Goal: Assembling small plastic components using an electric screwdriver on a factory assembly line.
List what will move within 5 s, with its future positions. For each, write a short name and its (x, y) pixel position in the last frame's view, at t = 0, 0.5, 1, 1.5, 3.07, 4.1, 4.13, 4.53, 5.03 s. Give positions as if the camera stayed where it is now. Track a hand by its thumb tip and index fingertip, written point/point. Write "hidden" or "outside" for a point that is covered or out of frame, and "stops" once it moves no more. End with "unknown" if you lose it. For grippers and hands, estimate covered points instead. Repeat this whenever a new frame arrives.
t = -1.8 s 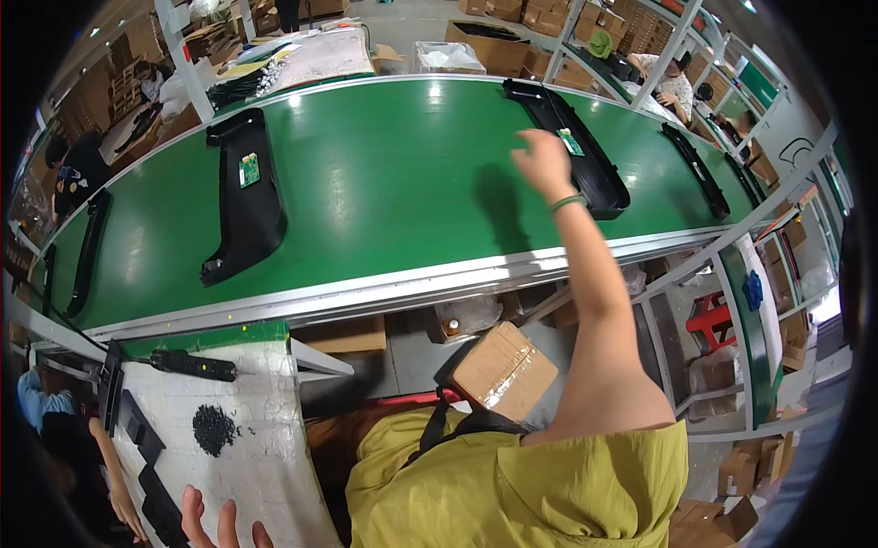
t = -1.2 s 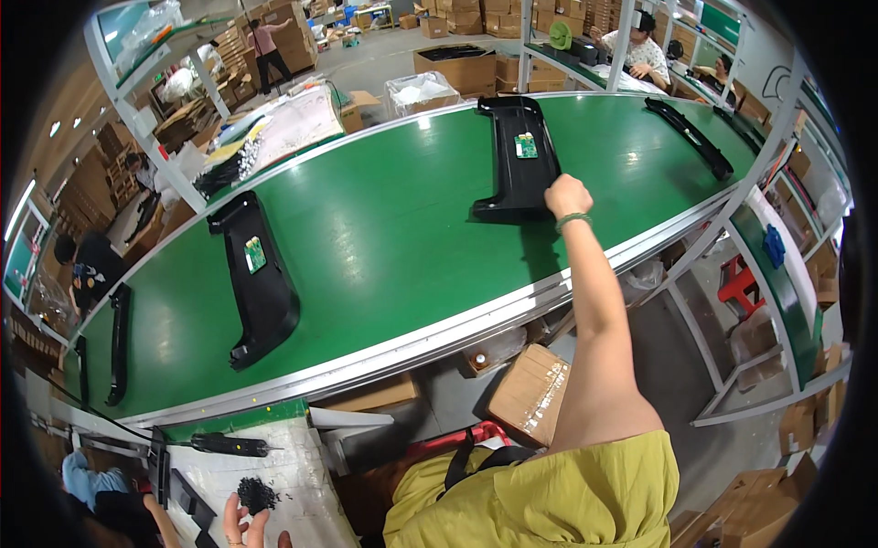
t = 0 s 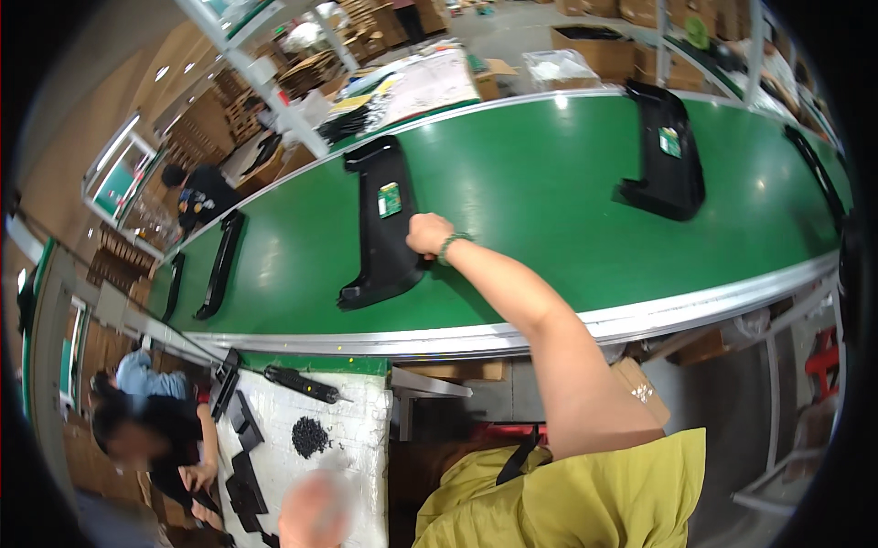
black electric screwdriver: (302, 384) (302, 384) (302, 384) (302, 384) (292, 382) (231, 438) (232, 443) (244, 442) (240, 452)
long black housing with circuit board: (386, 222) (412, 157) (324, 221) (258, 257) (218, 320) stops
black plastic panel assembly: (244, 419) (244, 419) (244, 419) (244, 419) (238, 427) (355, 514) stops
left hand: (337, 510)/(335, 494) (430, 456)/(428, 431) (445, 465)/(443, 442) (451, 418)/(448, 397) (244, 424)/(216, 427) (370, 537)/(327, 508) (371, 536)/(327, 507) (374, 537)/(331, 513) (346, 512)/(312, 494)
right hand: (416, 240)/(417, 246) (448, 171)/(452, 171) (374, 219)/(378, 216) (274, 255)/(283, 249) (307, 377)/(311, 353) (231, 410)/(204, 392) (235, 413)/(209, 392) (257, 403)/(247, 384) (247, 416)/(223, 390)

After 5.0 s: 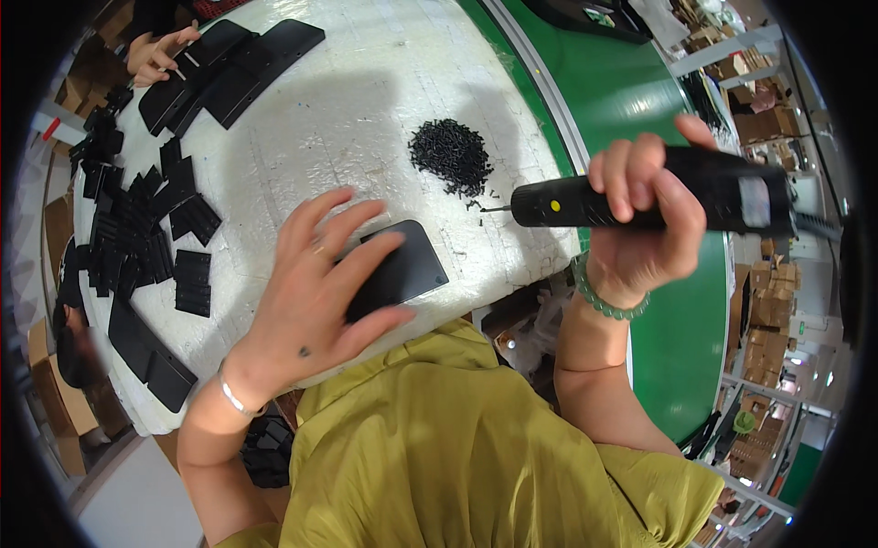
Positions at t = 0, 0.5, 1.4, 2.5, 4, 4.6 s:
black electric screwdriver: (648, 195) (665, 289) (434, 287) (490, 249) (599, 395) (442, 342)
black plastic panel assembly: (373, 278) (373, 278) (363, 285) (361, 286) (319, 271) (346, 263)
left hand: (398, 305)/(394, 233) (458, 250)/(453, 234) (362, 280)/(339, 239) (362, 287)/(343, 256) (432, 300)/(416, 291) (347, 265)/(318, 208)
right hand: (665, 176)/(676, 103) (727, 359)/(803, 253) (399, 350)/(340, 184) (488, 283)/(449, 96) (586, 529)/(667, 495) (395, 406)/(365, 317)

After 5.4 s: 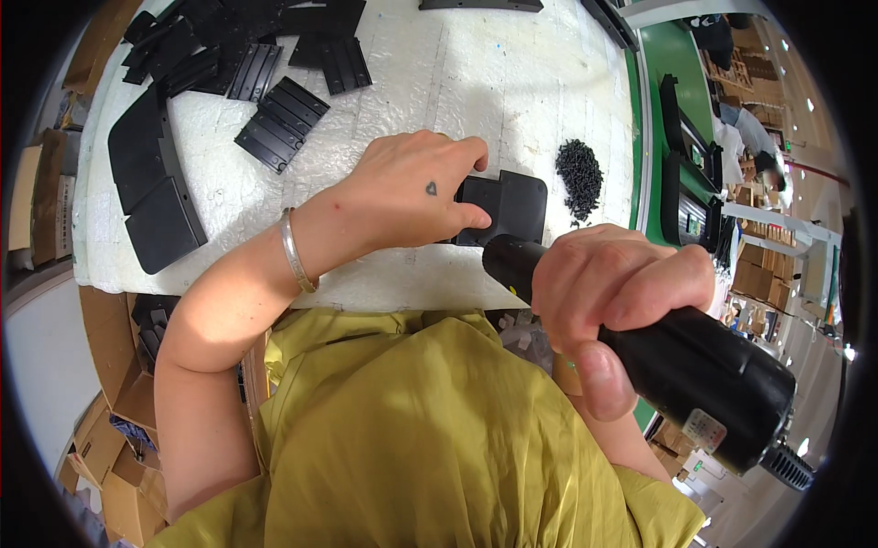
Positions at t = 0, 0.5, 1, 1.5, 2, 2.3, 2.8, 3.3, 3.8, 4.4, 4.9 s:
black electric screwdriver: (634, 340) (650, 257) (622, 290) (629, 253) (668, 272) (649, 228) (647, 259) (631, 292) (650, 271) (654, 276) (706, 281)
black plastic panel assembly: (473, 208) (656, 180) (533, 254) (137, 117) (135, 204) (123, 388) hidden hidden hidden hidden hidden
black plastic panel assembly: outside outside outside outside outside outside outside outside (484, 15) (470, 29) (510, 245)
black plastic panel assembly: (151, 178) (151, 178) (151, 178) (153, 183) (154, 187) (136, 392) hidden hidden hidden hidden hidden
left hand: (478, 217)/(470, 168) (634, 222)/(605, 108) (416, 193)/(430, 212) (157, 226)/(162, 196) (142, 273)/(147, 250) (137, 423)/(130, 412) (394, 32)/(394, 5) (511, 31)/outside (488, 57)/outside (472, 58)/outside (462, 281)/(515, 208)
right hand: (577, 371)/(641, 314) (653, 274)/(689, 183) (543, 339)/(588, 241) (619, 266)/(606, 163) (658, 278)/(665, 173) (603, 226)/(629, 156) (594, 247)/(642, 193) (577, 273)/(630, 234) (611, 257)/(647, 216) (618, 260)/(657, 219) (718, 265)/(726, 252)

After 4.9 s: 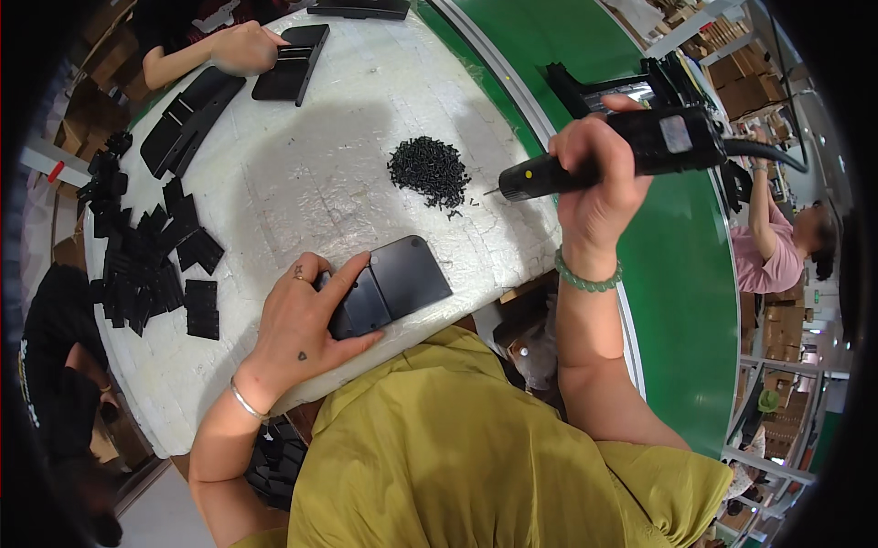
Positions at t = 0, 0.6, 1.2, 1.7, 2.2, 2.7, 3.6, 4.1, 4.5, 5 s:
black electric screwdriver: (610, 155) (631, 200) (564, 342) (402, 316) (349, 316) (300, 318) (574, 142) (614, 259) (599, 311) (421, 351)
black plastic panel assembly: (377, 288) (365, 300) (365, 300) (355, 297) (367, 300) (370, 302) (346, 282) (320, 296) stops
left hand: (370, 335)/(361, 256) (448, 235)/(447, 204) (426, 269)/(399, 263) (341, 296)/(318, 232) (373, 296)/(361, 264) (375, 293)/(363, 266) (346, 291)/(330, 262) (453, 261)/(437, 239) (441, 280)/(431, 263) (326, 263)/(301, 193)
right hand: (603, 126)/(609, 101) (655, 190)/(664, 108) (584, 420)/(679, 347) (433, 347)/(402, 224) (352, 328)/(318, 227) (298, 335)/(283, 256) (557, 122)/(563, 94) (688, 281)/(712, 164) (680, 379)/(735, 288) (457, 402)/(450, 309)

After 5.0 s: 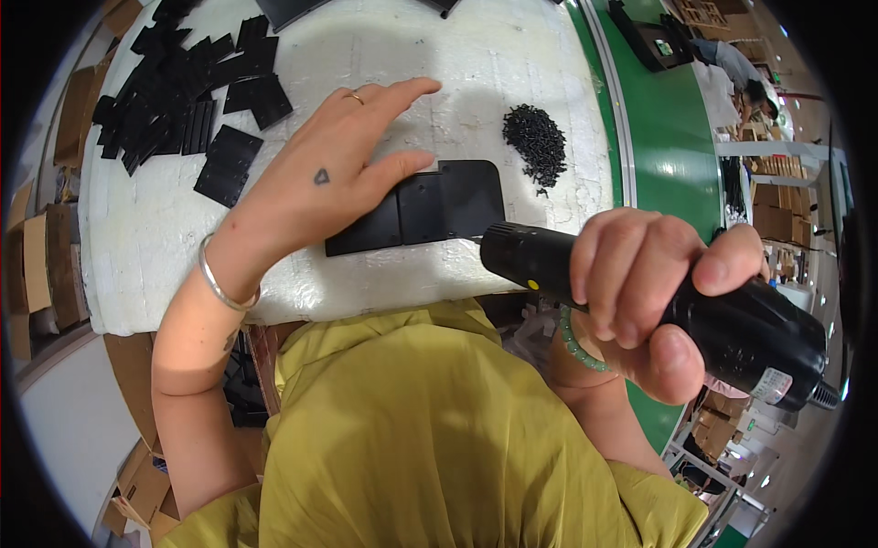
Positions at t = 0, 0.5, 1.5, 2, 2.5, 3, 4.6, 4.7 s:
black electric screwdriver: (652, 301) (573, 303) (496, 302) (537, 286) (541, 178) (499, 177) (550, 239) (566, 229)
black plastic panel assembly: (416, 207) (415, 209) (427, 208) (421, 210) (415, 208) (411, 207) (397, 209) (406, 209)
left hand: (428, 172)/(443, 89) (434, 210)/(424, 169) (433, 210)/(423, 177) (434, 213)/(422, 174) (418, 229)/(420, 178) (416, 228)/(420, 181) (408, 258)/(408, 195) (414, 254)/(414, 194)
right hand: (659, 359)/(730, 274) (528, 339)/(604, 266) (493, 357)/(553, 279) (570, 339)/(607, 221) (607, 205)/(583, 75) (524, 221)/(529, 88) (415, 237)/(430, 171) (436, 229)/(455, 165)

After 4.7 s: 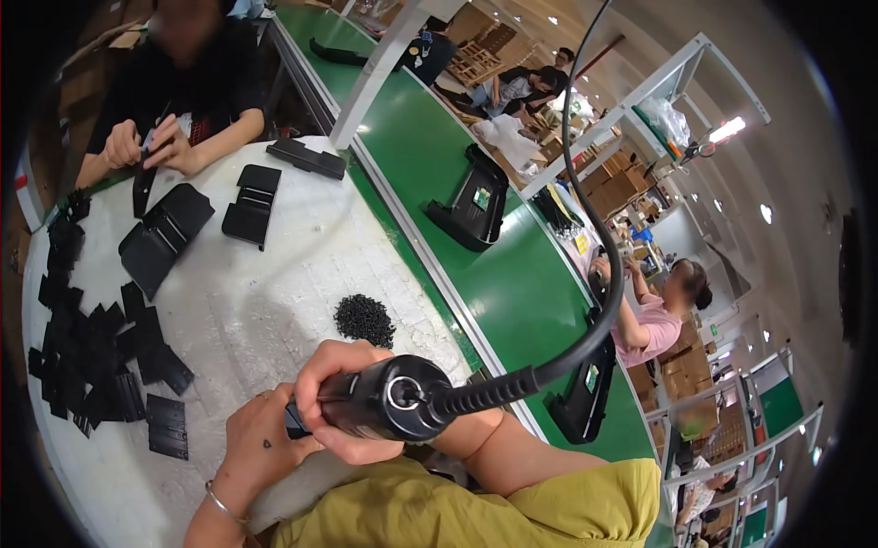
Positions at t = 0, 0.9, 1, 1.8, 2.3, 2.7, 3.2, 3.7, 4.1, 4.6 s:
black electric screwdriver: (377, 400) (336, 320) (305, 333) (406, 305) (287, 360) (379, 328) (451, 356) (463, 357) (479, 369) (472, 369)
black plastic panel assembly: (298, 418) (206, 339) (206, 343) (289, 366) (114, 518) (140, 525) stops
left hand: (321, 440)/(298, 400) (250, 360)/(195, 307) (246, 360)/(194, 308) (130, 419)/(170, 398) outside/(131, 539) (182, 500)/(167, 483) (444, 449)/(416, 438) (436, 439)/(406, 438) (436, 447)/(418, 440) (417, 455)/(412, 444)
right hand: (316, 433)/(306, 402) (308, 315)/(303, 268) (270, 348)/(265, 299) (351, 401)/(324, 315) (261, 384)/(236, 350) (435, 293)/(386, 266) (526, 354)/(508, 346) (514, 379)/(497, 371) (530, 397)/(513, 383) (515, 409)/(501, 385)

